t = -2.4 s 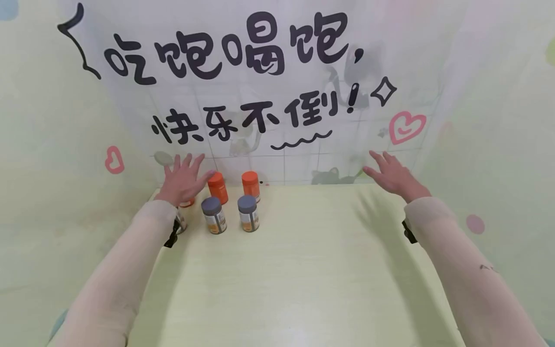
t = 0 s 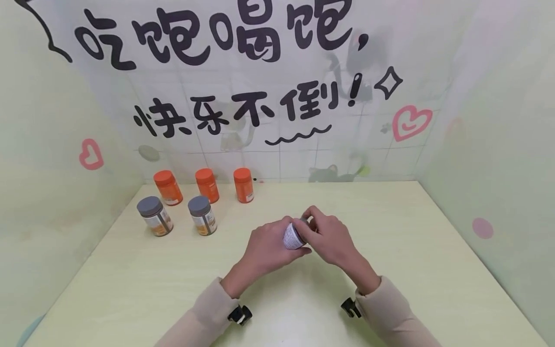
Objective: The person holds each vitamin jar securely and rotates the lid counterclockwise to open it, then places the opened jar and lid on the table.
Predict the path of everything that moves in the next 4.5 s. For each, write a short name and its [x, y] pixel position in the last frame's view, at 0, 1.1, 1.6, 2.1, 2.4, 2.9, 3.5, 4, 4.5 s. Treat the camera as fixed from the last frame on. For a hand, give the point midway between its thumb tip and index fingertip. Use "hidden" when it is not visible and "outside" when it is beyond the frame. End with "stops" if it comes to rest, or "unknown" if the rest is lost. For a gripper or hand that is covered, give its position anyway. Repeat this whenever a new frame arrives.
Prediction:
right hand: [290, 223] [300, 234] [298, 231] [293, 232] [292, 232] [292, 232] [300, 236] [297, 234] [299, 227]

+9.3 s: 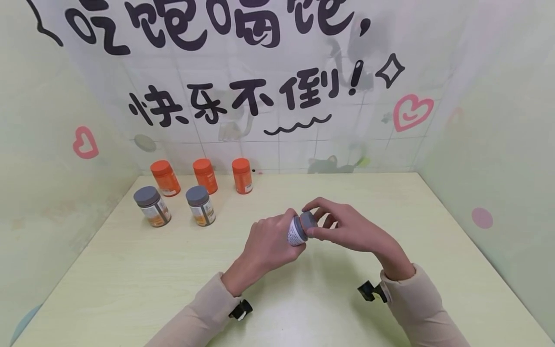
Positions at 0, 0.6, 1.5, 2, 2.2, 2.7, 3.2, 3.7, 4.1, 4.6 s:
gray vitamin jar with white and orange label: [294, 234] [295, 235] [294, 233] [294, 230] [296, 229] [301, 227] [323, 218] [350, 204] [359, 200] [359, 199]
gray jar lid with red inside: [308, 222] [309, 226] [310, 224] [330, 213] [344, 206] [379, 194] [399, 191] [407, 189] stops
left hand: [290, 233] [290, 233] [290, 233] [292, 231] [294, 230] [306, 230] [324, 210] [347, 196] [351, 194] [347, 198]
right hand: [298, 224] [300, 223] [300, 226] [319, 216] [333, 209] [367, 196] [387, 192] [394, 189] stops

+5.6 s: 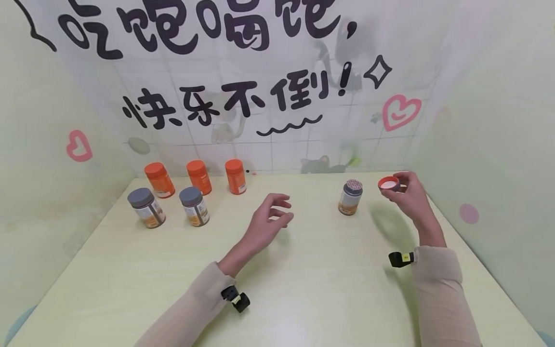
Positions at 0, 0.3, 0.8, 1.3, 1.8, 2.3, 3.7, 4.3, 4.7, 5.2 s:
gray jar lid with red inside: [389, 184] [383, 186] [374, 197] [367, 204] stops
gray vitamin jar with white and orange label: [197, 213] [197, 213] [197, 213] [197, 213] [197, 213] [199, 213] [204, 206] [228, 201] [247, 209] [263, 220]
gray jar lid with red inside: [191, 196] [191, 196] [191, 196] [191, 196] [191, 196] [191, 195] [206, 187] [239, 189] [258, 198] [274, 209]
left hand: [283, 205] [258, 203] [218, 183] [189, 180] [181, 189] [184, 195] [206, 190] [235, 197] [252, 205] [264, 218]
right hand: [380, 182] [375, 185] [366, 197] [362, 205] [363, 206] [365, 202] [350, 181] [330, 189] [320, 192] [300, 199]

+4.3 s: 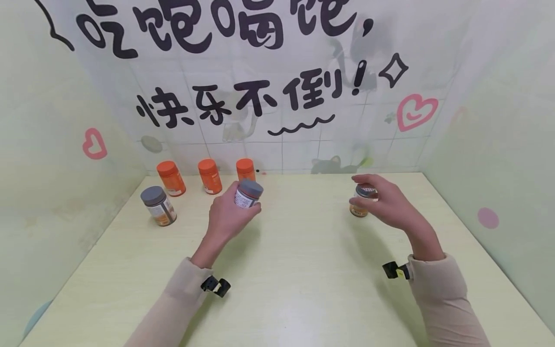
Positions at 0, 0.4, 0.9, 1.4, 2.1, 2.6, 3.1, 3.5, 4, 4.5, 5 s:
gray vitamin jar with white and orange label: [245, 201] [264, 209] [278, 221] [290, 231] [296, 241] stops
gray jar lid with red inside: [251, 189] [271, 198] [287, 210] [300, 222] [307, 230] stops
left hand: [246, 196] [263, 205] [276, 218] [284, 228] [284, 235] [290, 239] stops
right hand: [344, 190] [333, 193] [314, 200] [296, 212] [298, 231] [298, 231] [295, 228] [292, 231] [289, 229] [293, 233] [290, 229]

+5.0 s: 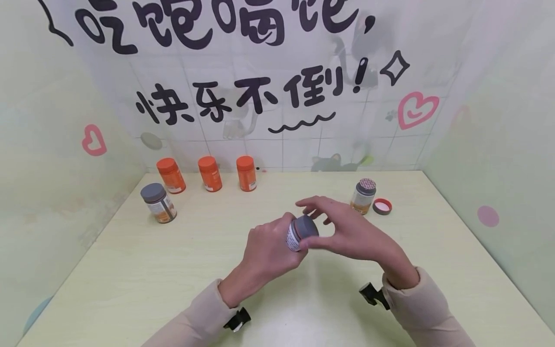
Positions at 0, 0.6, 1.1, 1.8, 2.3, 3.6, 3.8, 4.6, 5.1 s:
right hand: [290, 226] [302, 232] [298, 232] [298, 231] [294, 222] [294, 224] [295, 230] [295, 223] [296, 231]

